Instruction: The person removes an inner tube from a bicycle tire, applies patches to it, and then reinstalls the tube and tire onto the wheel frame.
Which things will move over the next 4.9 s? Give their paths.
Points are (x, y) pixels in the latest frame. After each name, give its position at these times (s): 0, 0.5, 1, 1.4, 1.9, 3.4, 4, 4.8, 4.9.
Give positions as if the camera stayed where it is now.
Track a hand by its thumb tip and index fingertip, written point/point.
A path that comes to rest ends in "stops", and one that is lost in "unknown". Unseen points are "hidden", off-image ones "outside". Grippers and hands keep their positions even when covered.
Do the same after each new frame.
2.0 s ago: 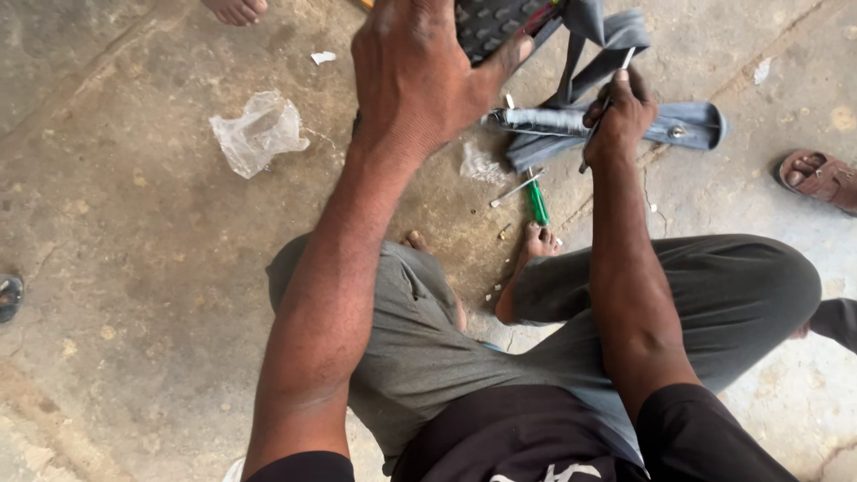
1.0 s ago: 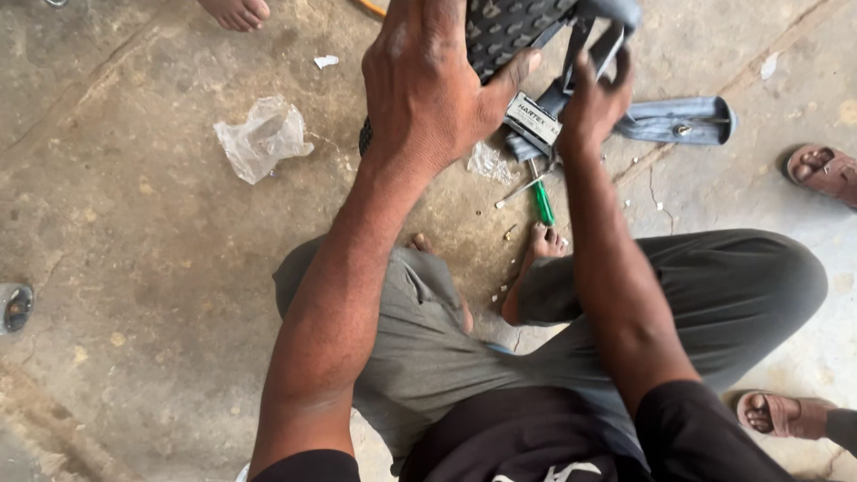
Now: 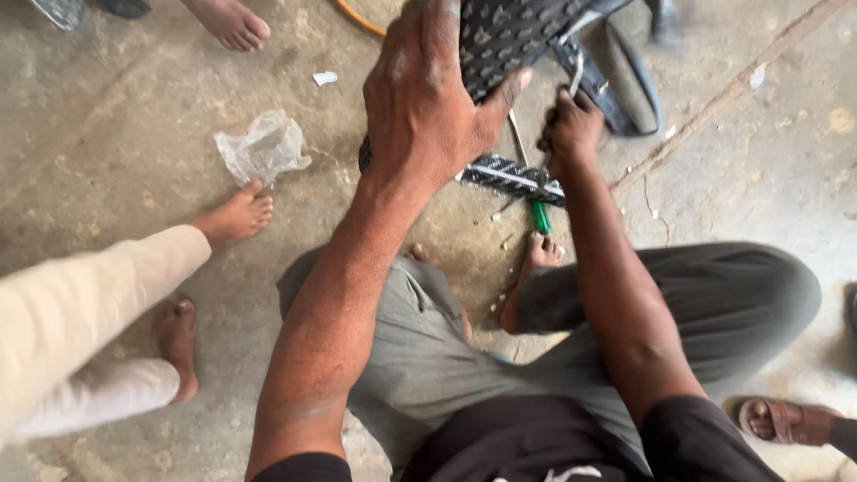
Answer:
bicycle wheel with black knobby tire: (506, 40) (541, 4) outside outside outside (507, 25) (509, 95) (506, 72) (493, 80)
gray rubber inner tube: (616, 80) (650, 38) (650, 38) (707, 17) (650, 95) stops
metal ring wrench: (566, 107) (544, 79) (580, 65) (614, 52) (526, 127) outside (473, 45) hidden hidden
left hand: (522, 69)/outside (521, 71)/outside (509, 79)/outside (510, 101)/(465, 30) (558, 119)/(496, 30) outside (480, 40)/(491, 18) (489, 39)/(489, 29) (483, 38)/(481, 29)
right hand: (562, 92)/(555, 97) (513, 95)/(533, 74) (509, 72)/(517, 70) (654, 64)/(660, 47) (514, 135)/(505, 135) outside outside outside outside

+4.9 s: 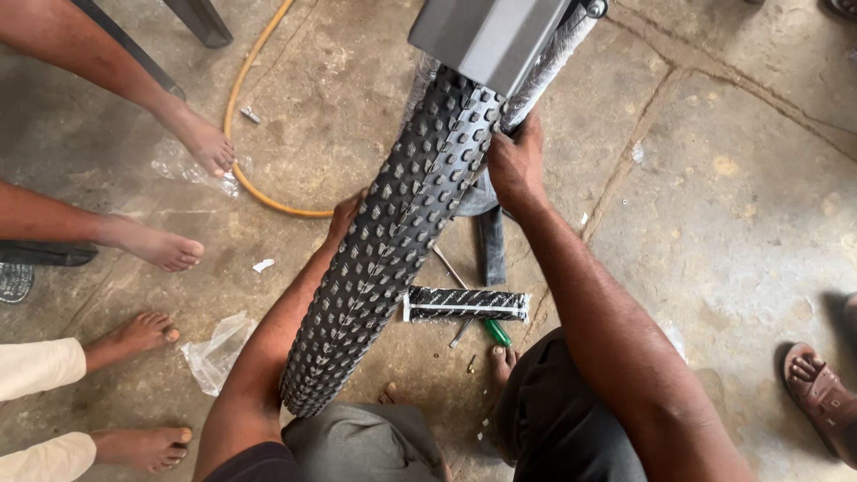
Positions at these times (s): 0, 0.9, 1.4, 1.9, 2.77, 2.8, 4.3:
bicycle wheel with black knobby tire: (395, 234) (371, 218) (405, 237) (443, 244) (431, 259) (424, 255) (420, 261)
metal ring wrench: hidden hidden (402, 112) (409, 151) (387, 208) (387, 207) (400, 163)
left hand: (386, 196)/(384, 188) (331, 120)/(350, 107) (404, 106)/(406, 107) (432, 123)/(417, 96) (388, 206)/(392, 206) (382, 216)/(384, 219) (426, 120)/(419, 109)
right hand: (499, 136)/(515, 109) (485, 113)/(492, 103) (503, 126)/(510, 111) (556, 137)/(515, 126) (525, 133)/(514, 123) (515, 131)/(511, 120) (496, 144)/(517, 127)

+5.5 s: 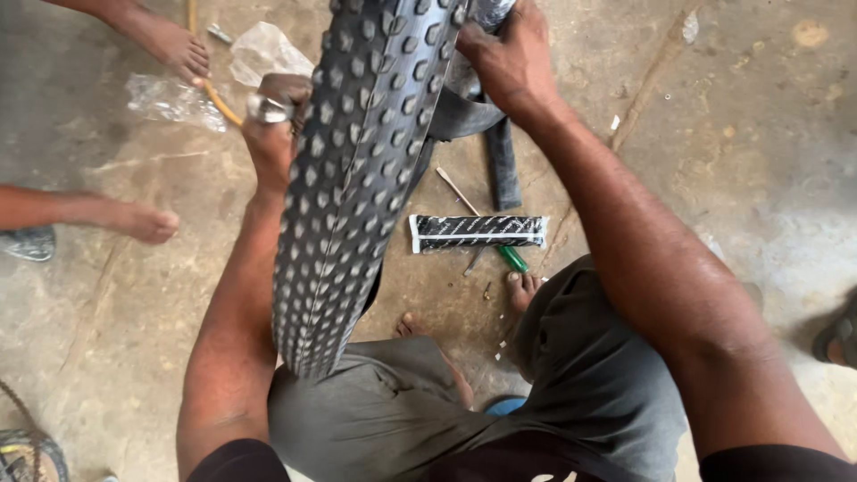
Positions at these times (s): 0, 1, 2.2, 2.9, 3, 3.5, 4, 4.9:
bicycle wheel with black knobby tire: (362, 174) (215, 208) (284, 164) (281, 174) (280, 176) (293, 149) (280, 168) (307, 163)
metal ring wrench: (272, 110) (442, 209) (481, 76) (431, 245) (430, 189) (451, 158) (472, 128) (431, 229)
left hand: (309, 99)/(300, 85) (356, 312)/(355, 286) (339, 272)/(223, 188) (337, 280)/(214, 192) (336, 281)/(210, 192) (338, 274)/(230, 193) (332, 294)/(218, 199) (359, 297)/(237, 184)
right hand: (466, 33)/(489, 2) (425, 178)/(417, 179) (444, 87)/(446, 76) (406, 250)/(417, 220) (437, 195)/(436, 170) (442, 98)/(451, 81) (474, 124)/(459, 123) (411, 245)/(413, 205)

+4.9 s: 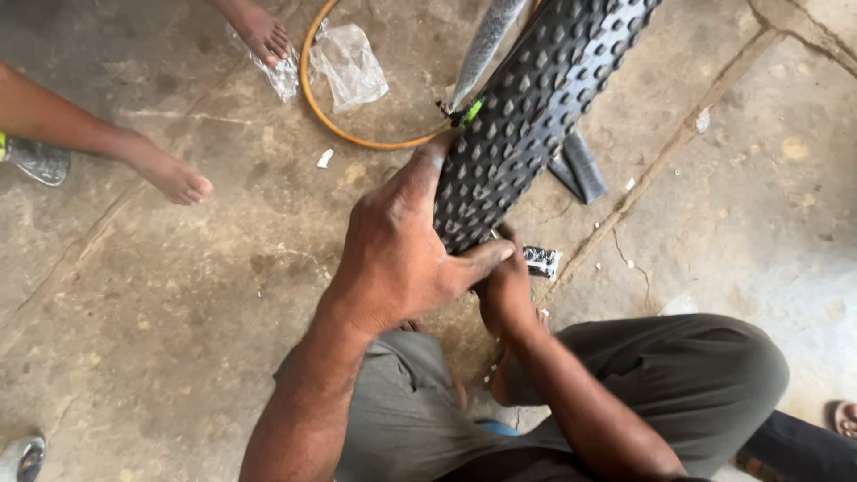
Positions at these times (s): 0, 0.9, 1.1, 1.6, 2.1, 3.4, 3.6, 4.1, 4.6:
bicycle wheel with black knobby tire: (529, 120) (512, 127) (514, 127) (477, 166) (480, 148) (511, 155) (519, 147) (521, 213) (467, 142)
metal ring wrench: (495, 241) hidden hidden (514, 265) (470, 220) (510, 211) (517, 209) (444, 306) (409, 135)
left hand: (504, 247)/(449, 124) (494, 223)/(437, 121) (491, 228)/(435, 127) (446, 247)/(408, 197) (471, 234)/(416, 144) (487, 246)/(430, 154) (501, 267)/(430, 163) (450, 416)/(469, 296) (406, 144)/(396, 156)
right hand: (477, 249)/(481, 219) (504, 193)/(477, 181) (493, 182)/(472, 180) (524, 255)/(512, 238) (479, 188)/(475, 187) (490, 176)/(481, 175) (509, 212)/(499, 206) (471, 473)/(447, 314) (445, 277)/(448, 244)

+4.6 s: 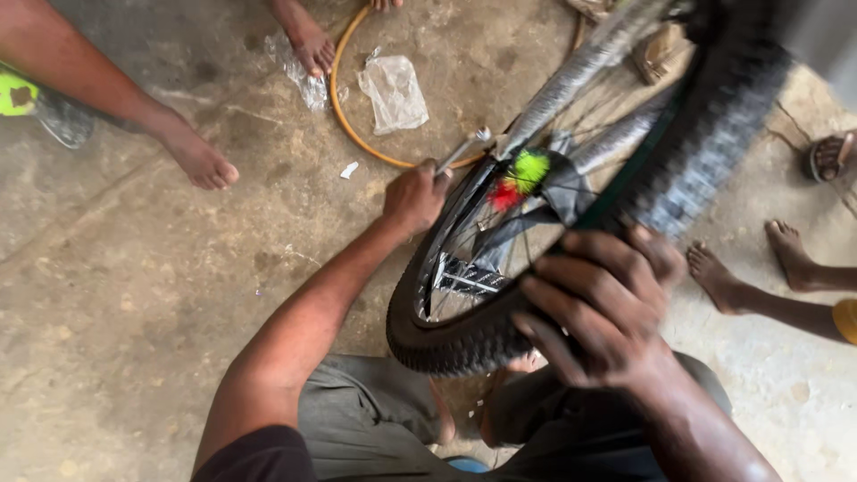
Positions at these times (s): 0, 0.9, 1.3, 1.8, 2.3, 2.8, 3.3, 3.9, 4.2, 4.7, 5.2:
bicycle wheel with black knobby tire: (576, 194) (553, 192) (585, 178) (581, 161) (582, 199) (554, 169) (558, 173) (545, 166) (555, 178) (545, 231) (545, 231)
metal ring wrench: (453, 158) (456, 201) (531, 86) (487, 141) (520, 120) (472, 161) (495, 143) (539, 80) (458, 190) (412, 137) (555, 343)
left hand: (449, 166)/(435, 176) (443, 220)/(435, 210) (536, 105)/(541, 59) (487, 96)/(485, 116) (532, 111)/(529, 76) (466, 181)/(475, 192) (506, 116)/(505, 136) (543, 80)/(544, 98) (460, 194)/(453, 207) (400, 161)/(396, 164) (522, 407)/(544, 375)
right hand: (517, 309)/(529, 280) (514, 319)/(517, 291) (485, 322)/(499, 281) (512, 332)/(511, 286) (587, 392)/(587, 339) (541, 332)/(540, 305) (590, 356)/(578, 307) (513, 304)/(516, 271) (509, 313)/(510, 276) (504, 401)/(513, 379) (560, 315)/(547, 292)

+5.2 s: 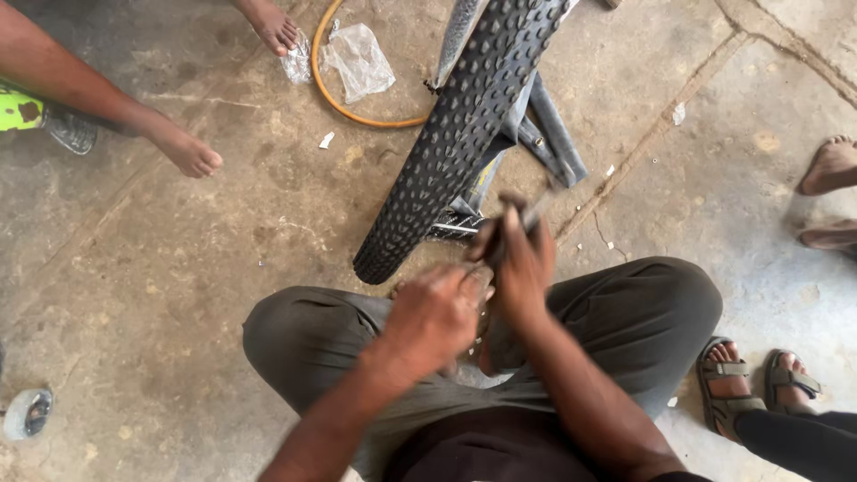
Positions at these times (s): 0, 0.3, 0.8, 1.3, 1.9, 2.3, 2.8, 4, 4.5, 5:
bicycle wheel with black knobby tire: (462, 134) (489, 114) (493, 98) (478, 96) (504, 85) (478, 93) (473, 101) (464, 107) (469, 95) (477, 93)
gray rubber inner tube: (538, 131) (538, 131) (538, 131) (538, 131) (612, 72) (532, 175) (530, 167) (539, 171) stops
metal ring wrench: (506, 241) (522, 187) (491, 207) hidden hidden hidden hidden (486, 138) stops
left hand: (475, 292)/(488, 258) (478, 182)/(432, 107) (473, 179)/(434, 128) (450, 200)/(427, 112) (443, 199)/(426, 114) (440, 191)/(431, 126) (445, 200)/(429, 114) (456, 190)/(432, 111) (460, 182)/(440, 104) (463, 186)/(446, 113)
right hand: (515, 223)/(503, 207) (515, 170)/(513, 165) (485, 161)/(480, 152) (455, 178)/(453, 168) (598, 34)/(600, 23) (450, 212)/(458, 204) (500, 226)/(495, 223) (497, 113)/(500, 110) stops

